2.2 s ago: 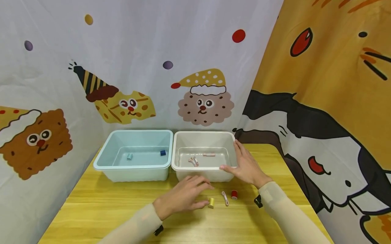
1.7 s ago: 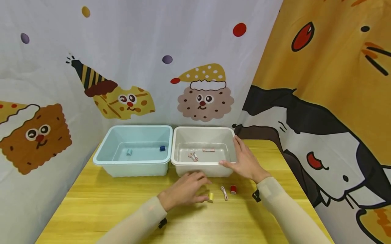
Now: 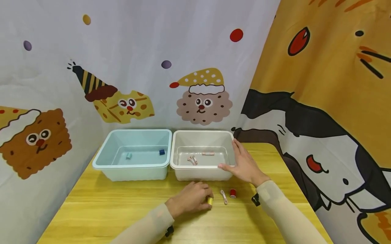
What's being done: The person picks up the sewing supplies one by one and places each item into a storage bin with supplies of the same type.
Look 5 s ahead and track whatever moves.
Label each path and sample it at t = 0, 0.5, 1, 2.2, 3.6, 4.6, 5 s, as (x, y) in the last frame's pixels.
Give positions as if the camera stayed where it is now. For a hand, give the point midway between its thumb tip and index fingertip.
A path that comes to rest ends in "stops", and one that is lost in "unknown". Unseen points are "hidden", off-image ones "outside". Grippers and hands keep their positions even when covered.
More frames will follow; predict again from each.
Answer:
yellow thread spool: (210, 201) (209, 201) (209, 198) (201, 180) (163, 143) hidden hidden
left hand: (213, 205) (212, 205) (211, 202) (204, 183) (164, 147) (164, 143) (167, 143)

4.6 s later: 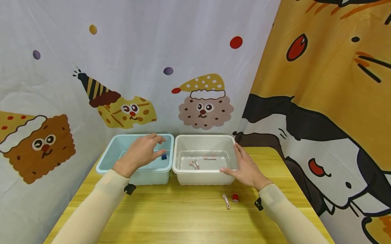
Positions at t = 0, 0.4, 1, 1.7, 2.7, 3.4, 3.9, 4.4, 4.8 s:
left hand: (166, 147) (169, 147) (180, 155) (196, 171) (219, 202) (227, 204) stops

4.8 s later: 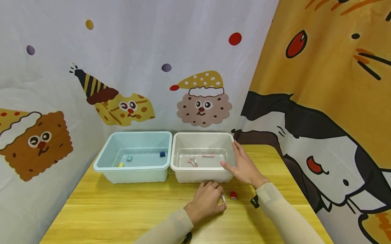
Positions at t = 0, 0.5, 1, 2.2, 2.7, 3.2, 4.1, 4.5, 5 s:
pink and white cord bundle: (224, 199) (224, 200) (220, 199) (203, 160) (195, 146) (191, 141) (190, 161) stops
left hand: (225, 202) (226, 203) (223, 201) (205, 161) (197, 145) (194, 140) (191, 137) (194, 139) (204, 151)

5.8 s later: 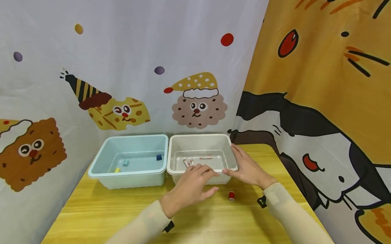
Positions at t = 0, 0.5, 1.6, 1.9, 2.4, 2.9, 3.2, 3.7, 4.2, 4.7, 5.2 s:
red thread spool: (232, 196) (232, 196) (232, 196) (232, 198) (230, 199) (228, 199) (227, 199) (225, 198) (221, 195) (214, 192) (205, 185)
left hand: (220, 183) (231, 195) (233, 199) (234, 200) (233, 202) (230, 201) (230, 201) (227, 200) (223, 197) (217, 194) (208, 188)

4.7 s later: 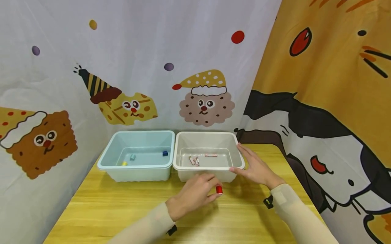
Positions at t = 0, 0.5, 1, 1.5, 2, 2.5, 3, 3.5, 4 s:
red thread spool: (219, 190) (211, 182) (197, 170) (182, 154) (170, 141) (162, 133) (160, 130) hidden hidden
left hand: (222, 192) (213, 185) (200, 173) (184, 156) (171, 144) (164, 135) (162, 131) stops

